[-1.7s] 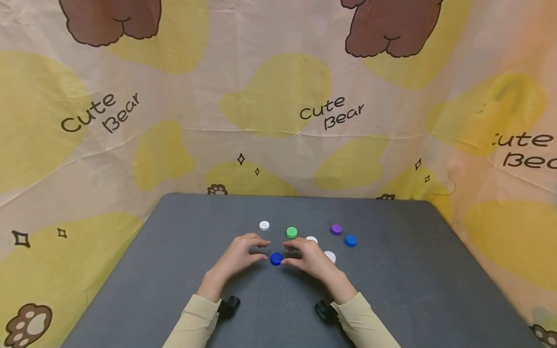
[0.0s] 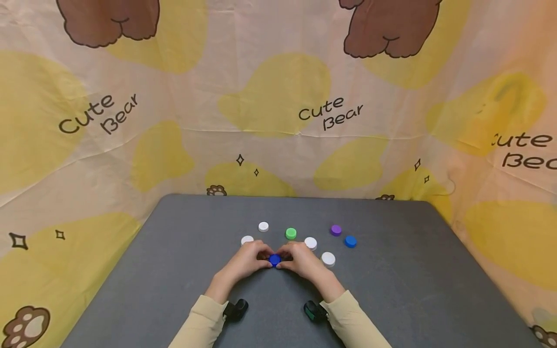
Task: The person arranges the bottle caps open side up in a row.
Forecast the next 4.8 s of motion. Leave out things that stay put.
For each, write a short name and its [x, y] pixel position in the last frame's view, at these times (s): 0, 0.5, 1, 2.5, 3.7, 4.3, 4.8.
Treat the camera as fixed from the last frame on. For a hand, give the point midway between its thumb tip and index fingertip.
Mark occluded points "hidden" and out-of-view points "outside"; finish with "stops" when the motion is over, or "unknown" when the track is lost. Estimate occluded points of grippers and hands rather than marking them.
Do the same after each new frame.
dark blue bottle cap: [275, 260] [269, 260] [260, 261] [242, 263] [224, 275] [217, 280] [213, 282]
left hand: [270, 261] [264, 261] [256, 262] [236, 264] [219, 276] [211, 281] [206, 283]
right hand: [273, 262] [266, 262] [258, 262] [240, 262] [223, 279] [217, 282] [212, 284]

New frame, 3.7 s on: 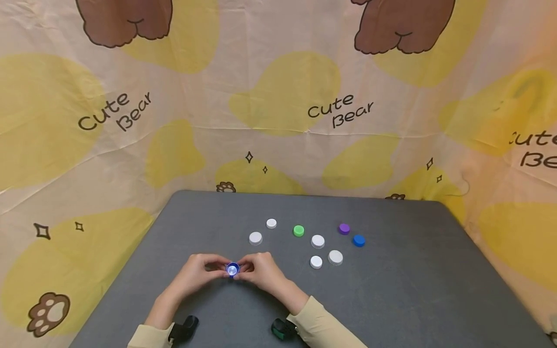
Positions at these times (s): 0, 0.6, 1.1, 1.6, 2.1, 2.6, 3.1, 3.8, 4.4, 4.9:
dark blue bottle cap: [232, 270] [226, 274] [221, 276] [219, 280] stops
left hand: [228, 270] [220, 275] [215, 277] [212, 280] [212, 281] [215, 274] [230, 250] [246, 239] stops
right hand: [231, 274] [225, 277] [220, 278] [218, 281] [218, 283] [219, 278] [241, 254] [255, 240] stops

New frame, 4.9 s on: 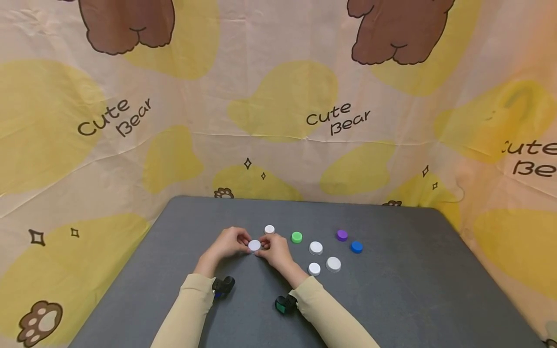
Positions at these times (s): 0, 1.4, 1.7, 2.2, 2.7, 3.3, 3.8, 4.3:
wide translucent white bottle cap: [254, 246] [252, 249] [251, 251] [250, 256] [250, 262] [250, 269] [248, 276] [247, 277]
left hand: [247, 248] [247, 250] [247, 253] [247, 259] [246, 266] [245, 272] [243, 278] [241, 281]
right hand: [253, 248] [250, 251] [250, 253] [250, 259] [249, 266] [248, 273] [246, 279] [245, 279]

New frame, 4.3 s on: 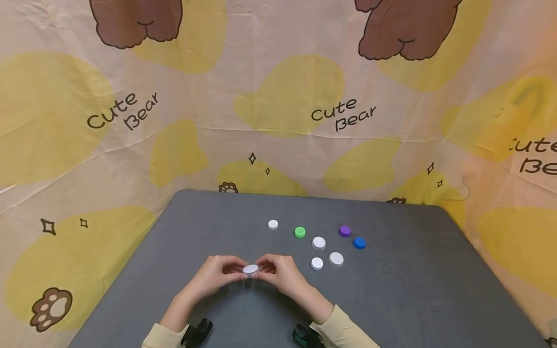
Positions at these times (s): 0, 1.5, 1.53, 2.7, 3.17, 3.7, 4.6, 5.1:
wide translucent white bottle cap: [251, 270] [247, 272] [247, 272] [245, 276] [245, 281] stops
left hand: [245, 273] [243, 273] [242, 273] [240, 277] [239, 283] [238, 285] [237, 286] [256, 271]
right hand: [249, 271] [248, 272] [247, 272] [245, 282] [245, 286] [244, 289] [245, 288] [262, 275]

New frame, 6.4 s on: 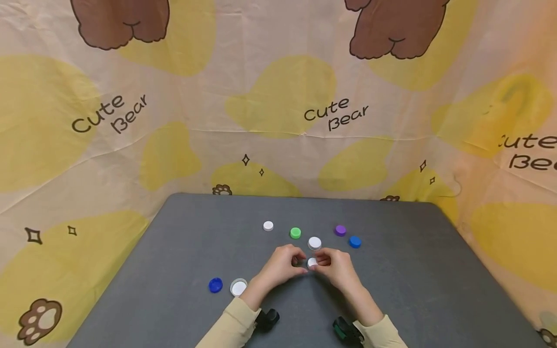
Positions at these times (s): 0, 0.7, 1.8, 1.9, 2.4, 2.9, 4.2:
white bottle cap: [312, 263] [314, 263] [312, 263] [312, 263] [309, 262] [303, 263] [291, 265]
left hand: [304, 267] [308, 266] [307, 266] [306, 265] [305, 265] [299, 265] [287, 268]
right hand: [309, 263] [313, 267] [311, 267] [311, 267] [309, 266] [302, 267] [290, 265]

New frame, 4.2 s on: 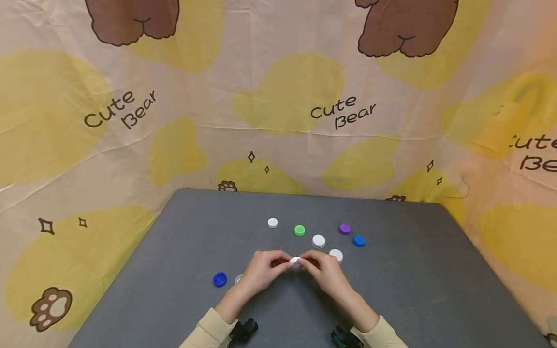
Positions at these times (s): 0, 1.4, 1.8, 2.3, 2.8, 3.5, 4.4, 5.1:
white bottle cap: [295, 262] [281, 264] [276, 272] [272, 279] [270, 282] stops
left hand: [291, 265] [276, 264] [272, 274] [268, 283] [265, 286] [263, 287] [268, 278] [289, 258]
right hand: [294, 262] [278, 269] [273, 277] [270, 286] [269, 289] [267, 288] [271, 284] [293, 264]

